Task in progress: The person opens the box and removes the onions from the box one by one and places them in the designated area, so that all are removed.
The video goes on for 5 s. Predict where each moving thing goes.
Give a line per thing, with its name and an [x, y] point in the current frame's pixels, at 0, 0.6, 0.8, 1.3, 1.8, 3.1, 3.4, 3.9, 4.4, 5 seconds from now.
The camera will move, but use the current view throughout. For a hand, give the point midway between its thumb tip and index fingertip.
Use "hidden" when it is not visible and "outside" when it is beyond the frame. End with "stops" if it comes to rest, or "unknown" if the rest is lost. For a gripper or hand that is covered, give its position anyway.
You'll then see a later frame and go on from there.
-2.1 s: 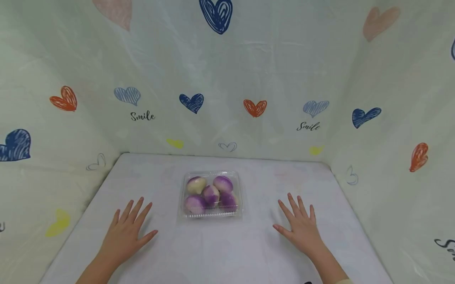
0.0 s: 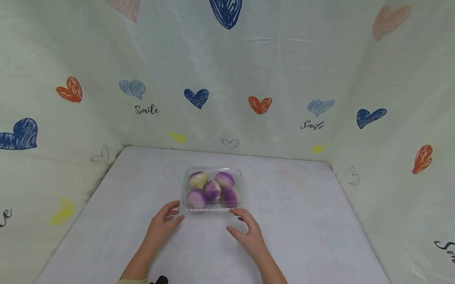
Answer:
clear plastic clamshell box: [213, 190] [218, 193] [220, 194] [225, 195] stops
purple and white onion: [230, 197] [238, 195] [240, 195] [244, 193] stops
left hand: [178, 211] [190, 220] [194, 223] [204, 229] [205, 233] [208, 225] [207, 222] [208, 220] [203, 216] [201, 215]
right hand: [226, 221] [218, 227] [216, 229] [213, 234] [211, 235] [209, 229] [209, 228] [210, 225] stops

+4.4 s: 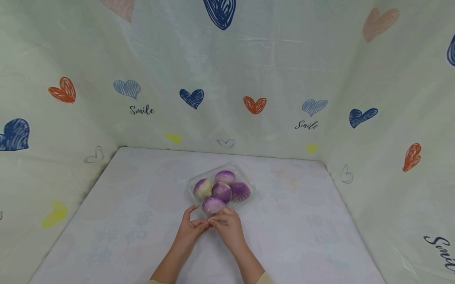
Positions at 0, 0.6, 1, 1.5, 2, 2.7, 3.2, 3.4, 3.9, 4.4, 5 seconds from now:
clear plastic clamshell box: [221, 192] [221, 191] [221, 191] [217, 192] [209, 194] [202, 192] [200, 189] stops
purple and white onion: [240, 191] [240, 191] [240, 191] [236, 193] [227, 199] [219, 202] [215, 201] stops
left hand: [199, 216] [197, 215] [197, 215] [191, 217] [178, 215] [165, 209] [161, 202] [161, 200] [160, 198] [171, 209] [193, 218]
right hand: [205, 224] [204, 224] [203, 223] [206, 220] [218, 219] [230, 216] [225, 216] [221, 216] [216, 217] stops

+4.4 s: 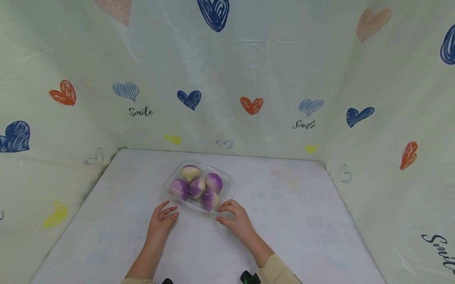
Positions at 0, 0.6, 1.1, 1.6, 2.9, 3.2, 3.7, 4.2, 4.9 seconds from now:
left hand: [169, 209] [191, 218] [200, 224] [201, 224] [196, 217] stops
right hand: [213, 217] [213, 219] [210, 222] [206, 223] stops

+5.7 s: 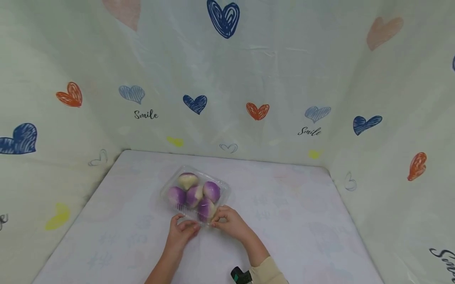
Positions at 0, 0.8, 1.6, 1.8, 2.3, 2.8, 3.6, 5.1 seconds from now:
left hand: [187, 223] [160, 220] [150, 218] [150, 218] [153, 219] [153, 218] [150, 220] [152, 217]
right hand: [207, 228] [213, 226] [220, 214] [222, 208] [224, 185] [225, 166] [225, 155] [220, 156]

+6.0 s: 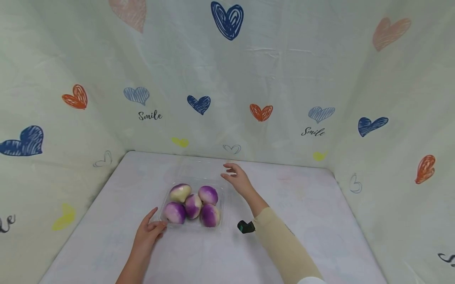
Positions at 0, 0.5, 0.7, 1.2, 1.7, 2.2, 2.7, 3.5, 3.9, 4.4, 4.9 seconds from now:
purple and white onion: [210, 215] [210, 215] [210, 215] [210, 215] [210, 215] [210, 215] [211, 216] [210, 216] [211, 212] [217, 202] [227, 195]
right hand: [220, 170] [218, 180] [215, 186] [209, 202] [206, 215] [206, 221] [207, 223] [207, 221] [207, 214] [213, 204] [221, 205]

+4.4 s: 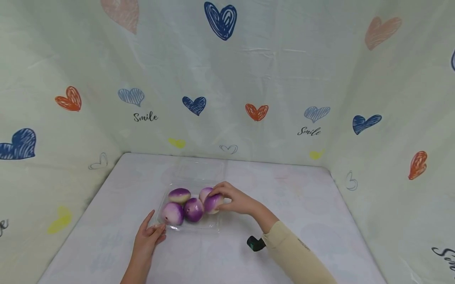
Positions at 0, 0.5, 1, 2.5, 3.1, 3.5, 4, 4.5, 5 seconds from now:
purple and white onion: [213, 203] [223, 195] [232, 191] [236, 190] [235, 188] [236, 187] [234, 187] stops
right hand: [209, 205] [218, 205] [229, 199] [235, 188] [236, 184] [237, 183] [236, 184] stops

